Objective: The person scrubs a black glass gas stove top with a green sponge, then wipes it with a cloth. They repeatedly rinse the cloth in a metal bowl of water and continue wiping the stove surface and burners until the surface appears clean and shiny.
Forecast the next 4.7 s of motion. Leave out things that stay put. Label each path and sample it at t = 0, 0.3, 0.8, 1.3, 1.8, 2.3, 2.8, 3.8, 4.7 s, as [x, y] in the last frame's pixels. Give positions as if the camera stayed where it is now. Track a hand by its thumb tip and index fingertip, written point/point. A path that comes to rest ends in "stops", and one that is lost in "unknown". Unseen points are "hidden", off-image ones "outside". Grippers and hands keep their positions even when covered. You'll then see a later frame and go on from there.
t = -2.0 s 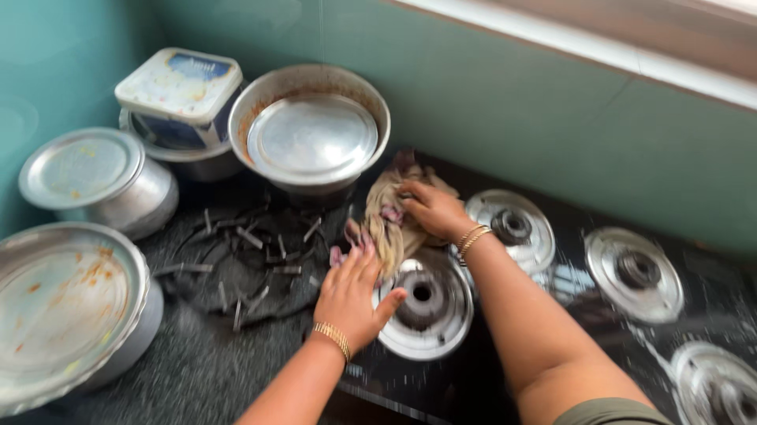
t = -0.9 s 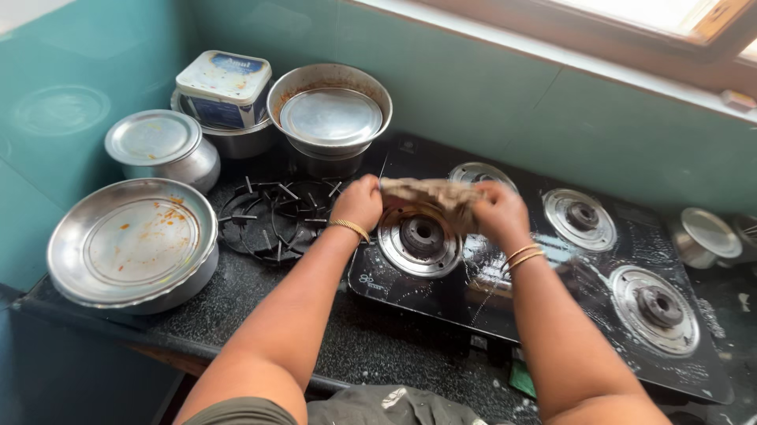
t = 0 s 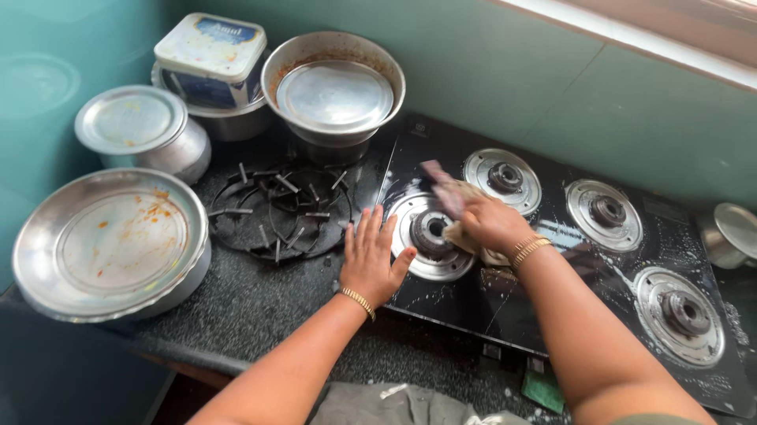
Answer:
beige and pink patterned cloth: [461, 210] [462, 302] [369, 298] [513, 321] [499, 161] [460, 166] [526, 221] [517, 232] [526, 257]
left hand: [413, 251]/[389, 214] [403, 241]/[387, 206] [346, 230]/[349, 209] [419, 242]/[403, 211] [421, 264]/[397, 223] [421, 273]/[398, 228] [420, 269]/[398, 225] stops
right hand: [465, 213]/[463, 216] [461, 293]/[460, 267] [351, 300]/[351, 272] [530, 299]/[513, 279] [515, 143]/[503, 131] [446, 172]/[468, 158] [529, 233]/[521, 219] [508, 228]/[530, 197] [514, 257]/[535, 231]

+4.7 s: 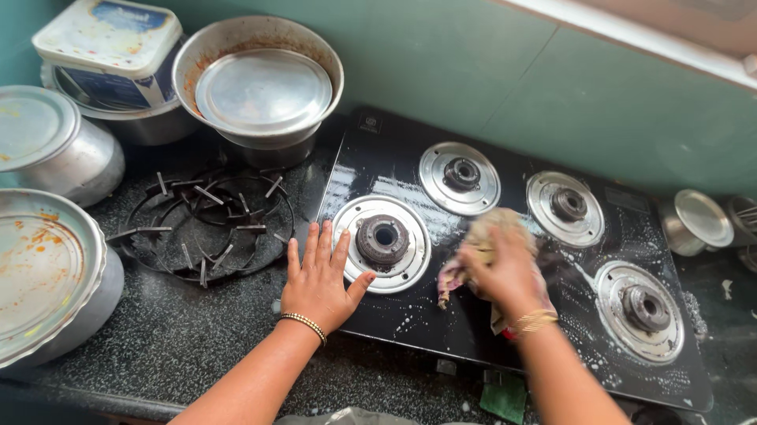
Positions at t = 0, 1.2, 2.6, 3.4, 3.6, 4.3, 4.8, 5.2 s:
beige and pink patterned cloth: [487, 254] [432, 303] [589, 406] outside outside outside outside outside
left hand: [369, 274]/[343, 229] [371, 267]/[344, 224] [368, 259]/[342, 214] outside/[664, 414] outside outside outside outside
right hand: [474, 254]/[495, 225] [397, 322]/[415, 276] [582, 388]/[582, 366] outside outside outside outside outside

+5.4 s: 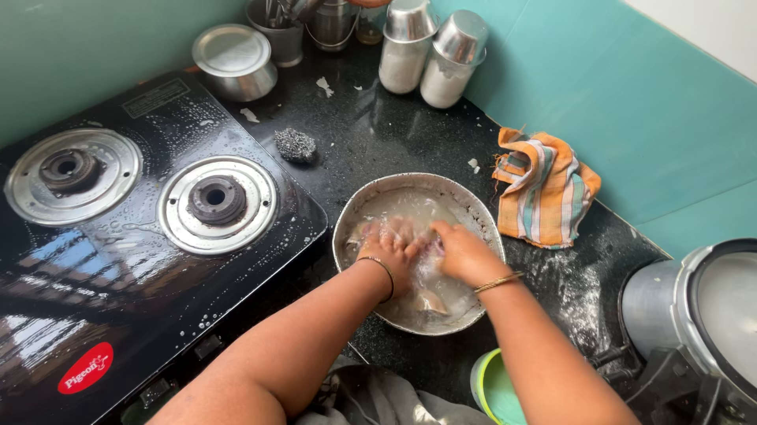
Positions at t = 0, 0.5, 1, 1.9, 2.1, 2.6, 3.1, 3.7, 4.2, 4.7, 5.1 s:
beige and pink patterned cloth: [423, 269] [553, 180] [470, 201] [438, 235] [437, 235] [417, 231] [451, 219] [417, 229] [388, 238] outside outside
left hand: [417, 285]/[423, 233] [467, 230]/[462, 200] [440, 160]/[476, 170] [401, 168]/[412, 197] [436, 199]/[444, 165] [398, 175]/[431, 205] [450, 220]/[446, 200] [476, 296]/[486, 278] [347, 239]/[344, 214] outside outside
right hand: [439, 256]/[435, 230] [666, 124]/[697, 129] [517, 214]/[474, 196] [476, 218]/[436, 215] [459, 226]/[435, 211] [418, 249]/[418, 236] [468, 202]/[453, 191] [444, 256]/[437, 243] [435, 200]/[405, 217] [11, 391]/outside outside

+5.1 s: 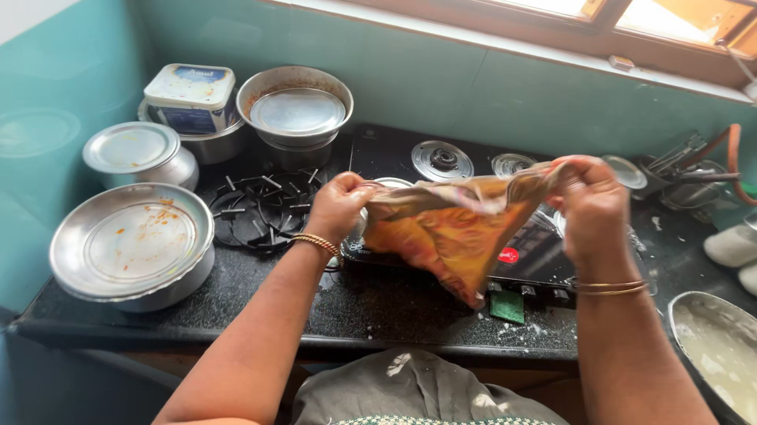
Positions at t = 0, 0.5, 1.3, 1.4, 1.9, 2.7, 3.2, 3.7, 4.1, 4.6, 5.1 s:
beige and pink patterned cloth: [455, 230] [541, 194] [496, 267] [484, 262] [479, 202] [489, 185] [489, 202] [496, 215] [511, 216] [514, 207] [579, 138]
left hand: [373, 188]/[373, 191] [385, 88]/[391, 90] [358, 242]/[340, 212] [360, 248]/[344, 215] [364, 266]/[351, 228] [364, 265]/[347, 228] [356, 235]/[344, 201] [375, 221]/[339, 203] [366, 232]/[329, 213] stops
right hand: [564, 165]/[557, 163] outside [497, 246]/[527, 234] [479, 234]/[501, 219] [489, 160]/[508, 150] [497, 181]/[503, 175] [516, 209]/[506, 192] [532, 204]/[524, 200] [542, 196]/[535, 192] [525, 173]/[516, 170] [606, 98]/[601, 87]

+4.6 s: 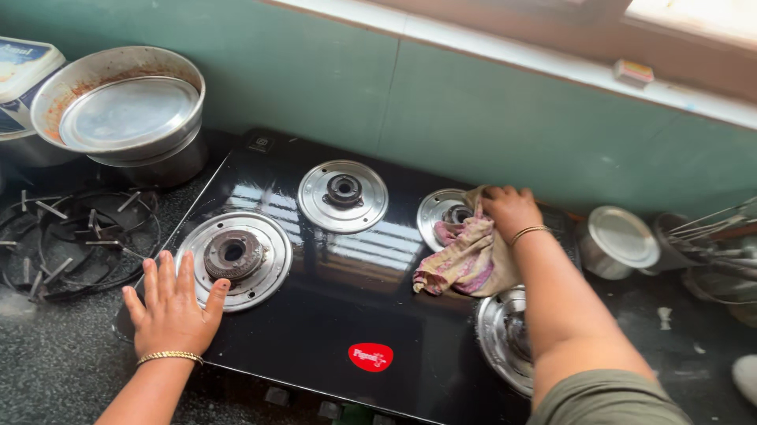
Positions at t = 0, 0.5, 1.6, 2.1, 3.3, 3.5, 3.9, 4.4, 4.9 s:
beige and pink patterned cloth: [471, 251] [549, 181] [467, 271] [428, 217] [531, 258] [532, 249] [546, 286] [580, 348] [565, 400]
left hand: [223, 283]/[183, 253] [229, 278]/[188, 248] [235, 277]/[197, 245] [232, 282]/[193, 252] [218, 292]/[181, 261] [217, 292]/[178, 261] [229, 282]/[189, 249] [240, 269]/[207, 236] [252, 275]/[223, 234]
right hand: [492, 209]/[483, 202] [598, 124]/[591, 106] [448, 248]/[461, 252] [399, 194]/[416, 178] [514, 237]/[539, 220] [524, 222]/[550, 207] [550, 278]/[557, 257] [592, 357]/[615, 344] [564, 389]/[614, 391]

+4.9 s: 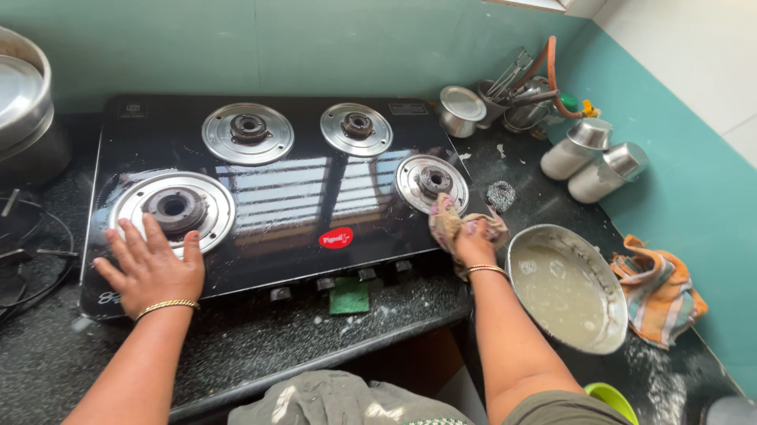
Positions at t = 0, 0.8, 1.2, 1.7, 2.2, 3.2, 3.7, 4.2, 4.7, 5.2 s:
beige and pink patterned cloth: [461, 228] [479, 223] [416, 171] [469, 196] [454, 235] [388, 181] [427, 160] [421, 156] [368, 191] [325, 246]
left hand: [194, 227]/[139, 206] [212, 240]/[164, 212] [207, 252]/[155, 226] [206, 253]/[153, 225] [217, 253]/[173, 223] [204, 255]/[154, 225] [205, 260]/[152, 229] [203, 264]/[150, 237] [203, 254]/[151, 224] [214, 239]/[161, 212]
right hand: [459, 219]/[484, 208] [481, 220]/[482, 175] [428, 185]/[415, 168] [460, 177]/[460, 178] [447, 214]/[449, 213] [390, 167]/[399, 163] [453, 155]/[475, 150] [414, 145]/[451, 140] [361, 191]/[374, 163] [317, 250]/[320, 223]

